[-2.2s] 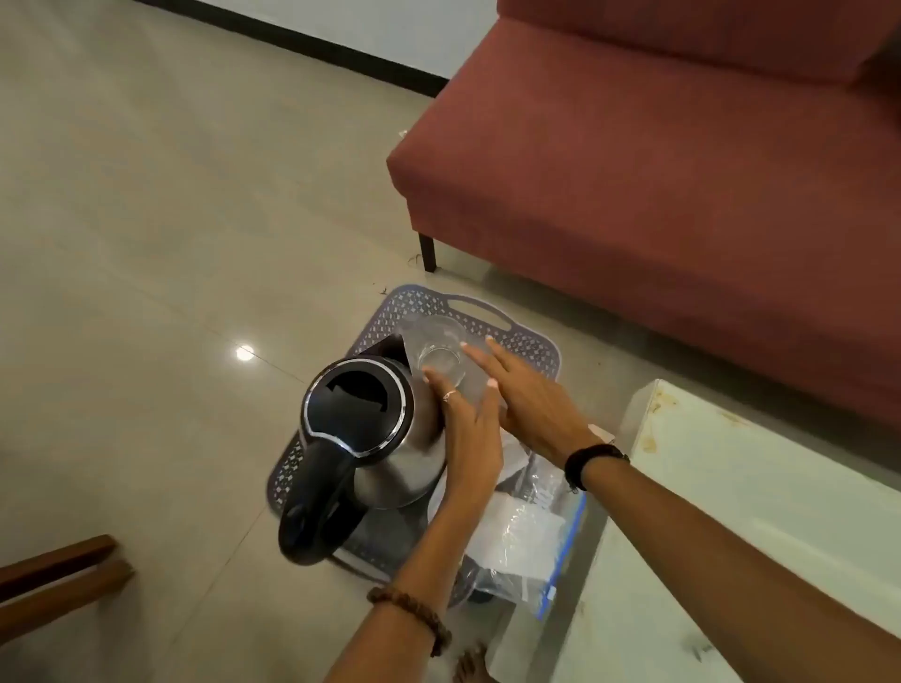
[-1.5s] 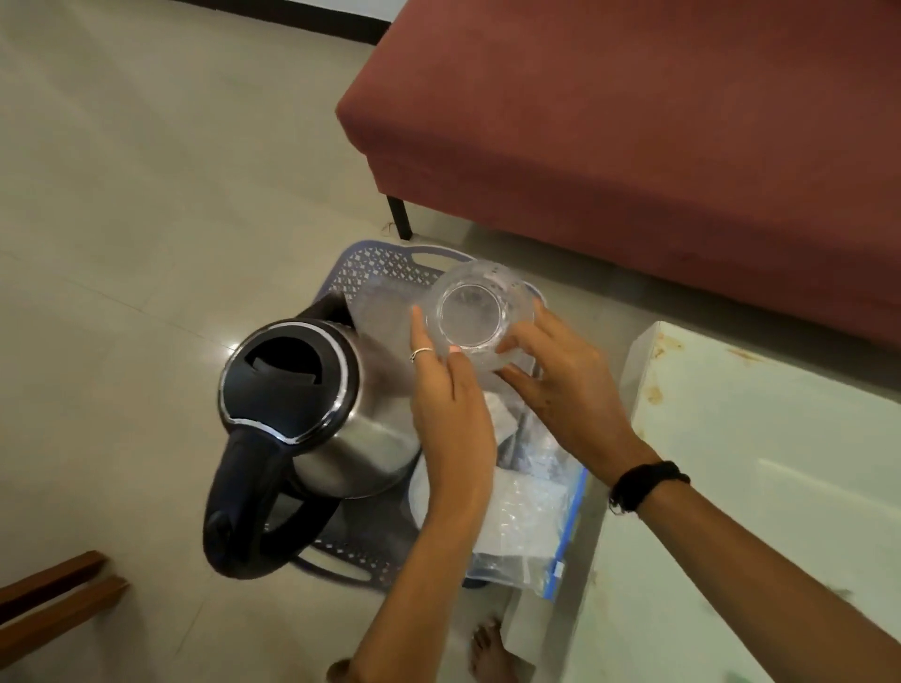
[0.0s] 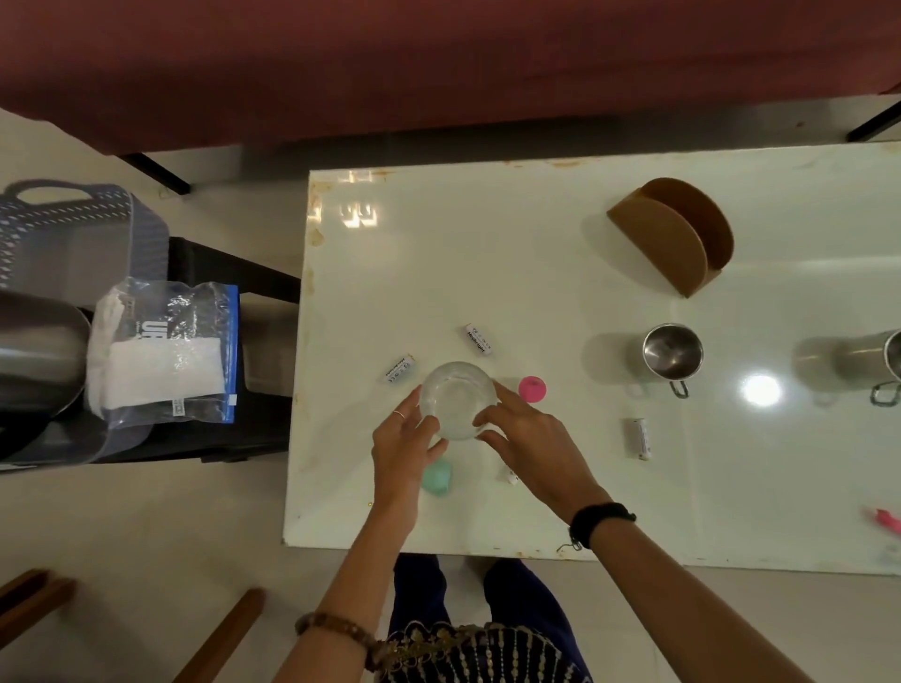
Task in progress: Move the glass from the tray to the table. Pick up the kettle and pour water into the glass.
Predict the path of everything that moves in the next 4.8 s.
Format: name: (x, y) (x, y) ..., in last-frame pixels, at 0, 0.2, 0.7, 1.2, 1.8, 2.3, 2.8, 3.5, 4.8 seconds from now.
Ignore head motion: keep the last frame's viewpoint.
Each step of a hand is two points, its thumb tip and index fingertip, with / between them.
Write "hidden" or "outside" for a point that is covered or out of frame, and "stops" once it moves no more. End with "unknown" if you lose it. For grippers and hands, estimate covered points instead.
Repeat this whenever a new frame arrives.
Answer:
clear drinking glass: (458, 400) (449, 388) (464, 377) (464, 377) (464, 377) (464, 377) (464, 377) (464, 377) (456, 363)
steel electric kettle with black handle: (37, 359) (37, 359) (37, 359) (37, 359) (43, 325) outside (10, 339) (515, 482) (542, 497)
left hand: (436, 418)/(423, 384) (427, 404)/(417, 373) (414, 415)/(390, 384) (102, 488)/(104, 470) outside outside outside (436, 460)/(383, 385) (457, 419)/(433, 346)
right hand: (479, 431)/(479, 422) (472, 419)/(469, 406) (481, 419)/(469, 410) (101, 455)/(89, 452) outside outside outside outside (462, 509)/(511, 583)

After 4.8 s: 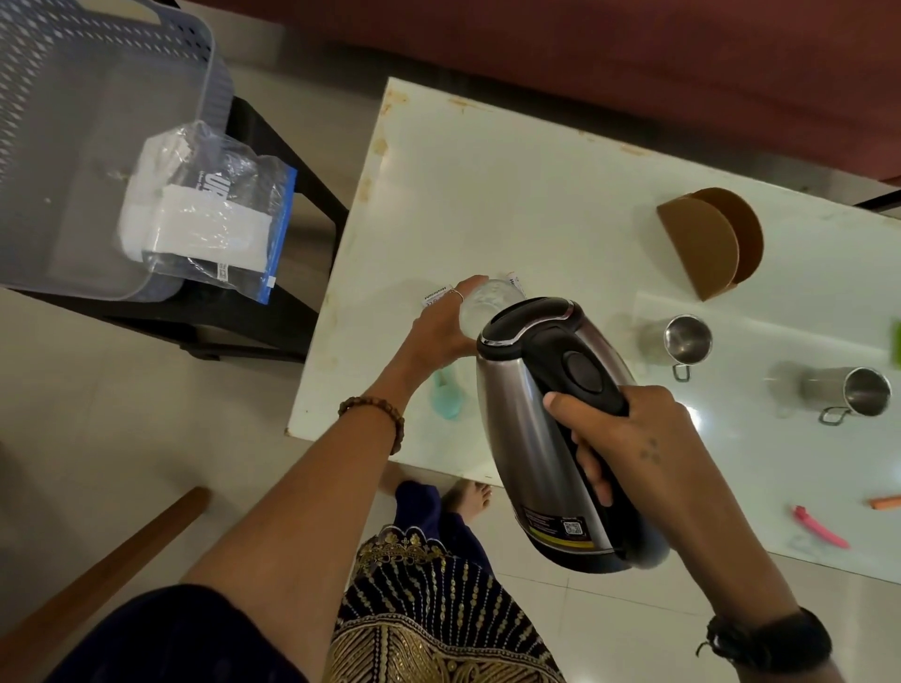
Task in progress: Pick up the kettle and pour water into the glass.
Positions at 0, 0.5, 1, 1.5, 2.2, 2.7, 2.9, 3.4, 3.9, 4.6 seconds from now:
steel electric kettle with black handle: (563, 430) (561, 433) (564, 445) (568, 450) (570, 446) (573, 444) (574, 446) (579, 446) (585, 455) (581, 454)
right hand: (551, 398)/(586, 462) (552, 397)/(577, 454) (549, 403)/(575, 459) (558, 405)/(586, 467) (563, 385)/(588, 453) (563, 392)/(594, 449) (562, 391)/(598, 453) (565, 392)/(603, 453) (569, 399)/(606, 456) (566, 388)/(598, 451)

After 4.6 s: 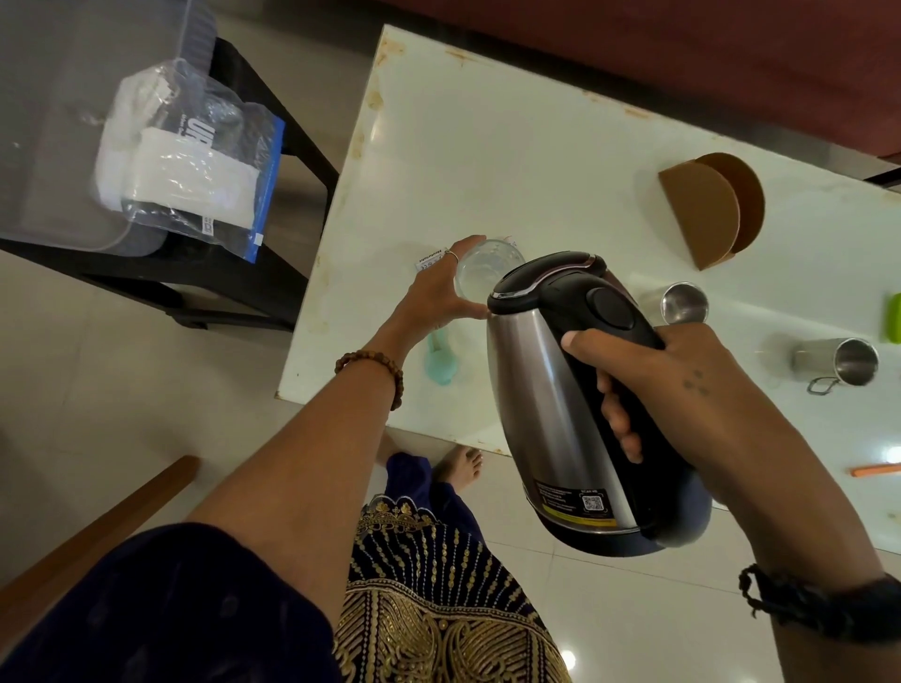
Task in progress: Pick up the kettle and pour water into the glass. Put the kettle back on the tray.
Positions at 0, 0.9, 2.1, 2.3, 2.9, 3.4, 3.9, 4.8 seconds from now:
steel electric kettle with black handle: (584, 400) (587, 398) (577, 374) (567, 358) (316, 221) (58, 29) (68, 42) (24, 126)
left hand: (494, 310)/(480, 240) (491, 313)/(479, 241) (501, 307)/(484, 231) (499, 308)/(478, 245) (8, 225)/(14, 186) outside outside (112, 309)/(96, 287)
right hand: (569, 338)/(601, 398) (566, 328)/(593, 398) (574, 357)/(603, 430) (567, 369)/(593, 450) outside/(84, 302) outside outside (143, 233)/(131, 212)

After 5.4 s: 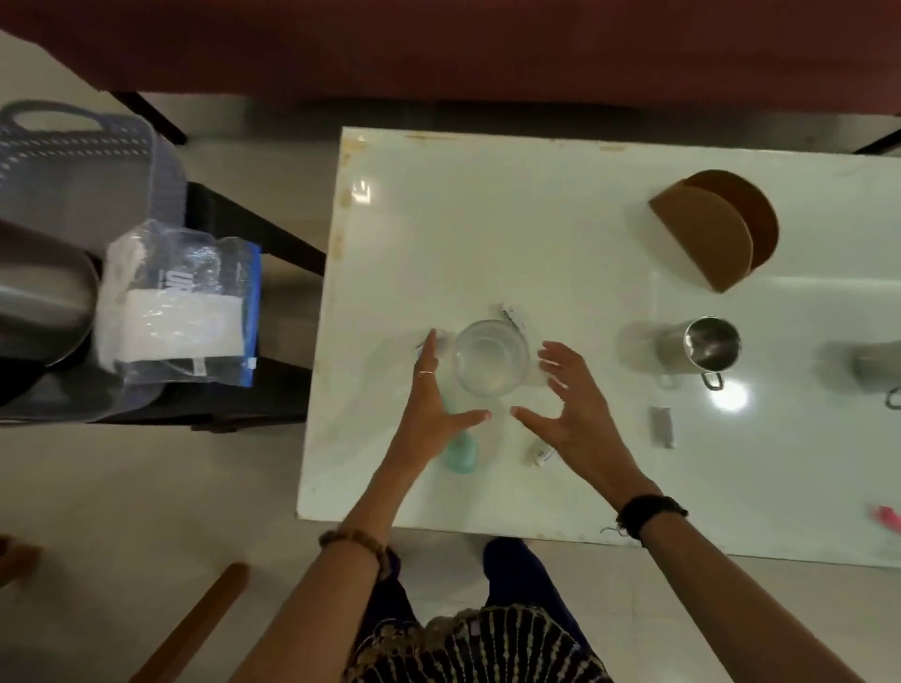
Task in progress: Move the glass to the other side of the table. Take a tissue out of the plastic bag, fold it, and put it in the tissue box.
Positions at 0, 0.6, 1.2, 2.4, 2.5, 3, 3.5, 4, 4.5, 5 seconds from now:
clear drinking glass: (489, 358) (487, 362) (751, 312) (825, 251) (825, 253) (842, 256) stops
clear zip bag of tissues with blue seal: (180, 310) (180, 310) (180, 310) (180, 310) (180, 310) (180, 310) (180, 310) (186, 297) (185, 269) (373, 323)
left hand: (493, 418)/(442, 335) (504, 402)/(484, 328) (809, 368)/(790, 256) outside/(874, 209) outside/(877, 211) outside/(878, 215) (534, 349)/(552, 326) (163, 384)/(145, 319) (53, 314)/(82, 282) (348, 299)/(334, 249)
right hand: (508, 414)/(534, 351) (475, 402)/(508, 321) (798, 353)/(864, 248) outside outside outside (571, 346)/(567, 339) (179, 397)/(143, 299) (169, 364)/(120, 289) (374, 273)/(399, 234)

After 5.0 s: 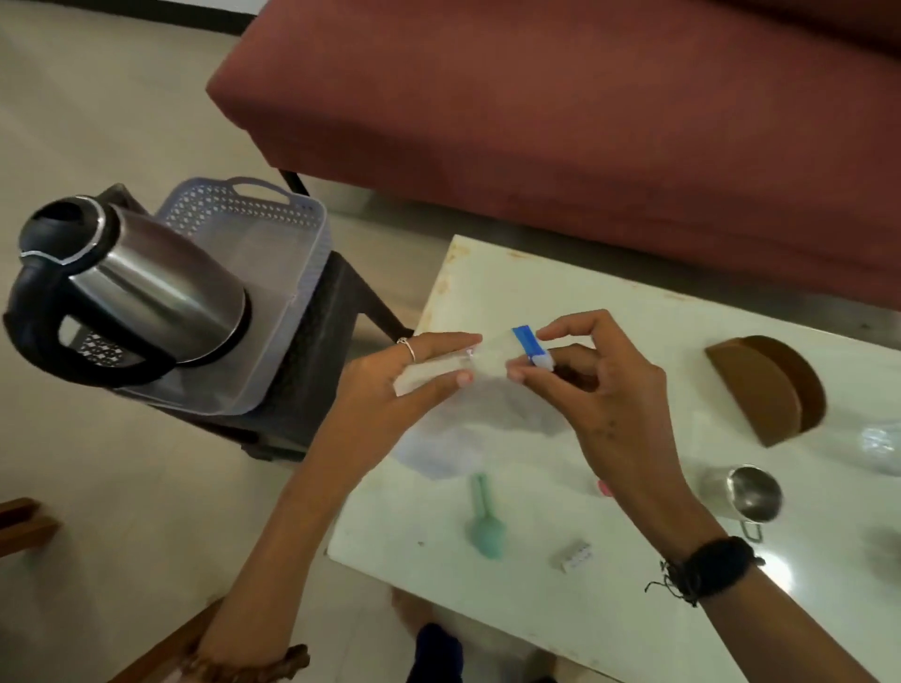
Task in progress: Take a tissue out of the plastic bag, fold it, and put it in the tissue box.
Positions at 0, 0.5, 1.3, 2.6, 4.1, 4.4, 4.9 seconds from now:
clear zip bag of tissues with blue seal: (472, 394) (542, 435) (543, 452) (517, 449) (434, 483) stops
white paper tissue: hidden hidden hidden hidden (576, 487) (602, 507) (621, 504)
left hand: (477, 373)/(483, 338) (549, 364)/(565, 365) (583, 429)/(565, 440) (535, 468)/(529, 469) (542, 443)/(575, 429) (616, 481)/(636, 462) (589, 462)/(603, 440)
right hand: (508, 361)/(534, 339) (604, 446)/(627, 457) (570, 477)/(565, 475) (544, 457)/(553, 463) (642, 505)/(664, 489) (609, 481)/(595, 447) (646, 471)/(626, 499)

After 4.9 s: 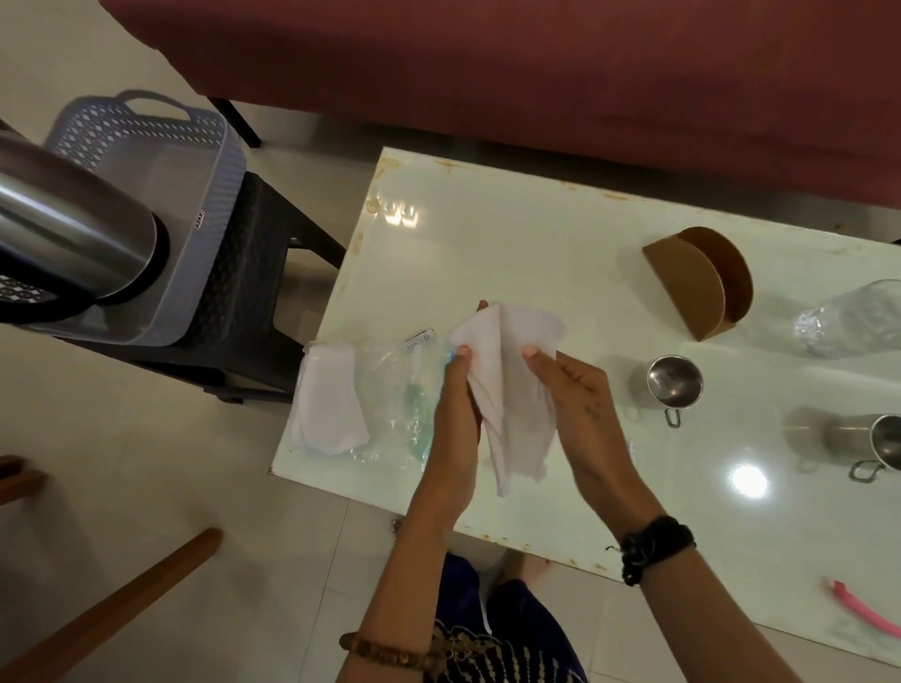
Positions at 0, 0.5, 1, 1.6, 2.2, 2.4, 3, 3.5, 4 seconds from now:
white paper tissue: (507, 387) (551, 376) (561, 372) (563, 372) (562, 378) (568, 383) (520, 370) (539, 357) (608, 388)
left hand: (474, 348)/(496, 329) (454, 327)/(512, 328) (568, 363)/(555, 308) (525, 351)/(548, 342) (497, 354)/(543, 369) (473, 351)/(544, 347) (481, 336)/(536, 323) (481, 340)/(521, 314) (552, 354)/(535, 313)
right hand: (527, 351)/(512, 382) (604, 325)/(590, 327) (572, 311)/(557, 347) (632, 321)/(624, 366) (607, 340)/(600, 312) (624, 347)/(608, 330) (540, 419)/(522, 373) (548, 397)/(550, 351) (641, 367)/(635, 356)

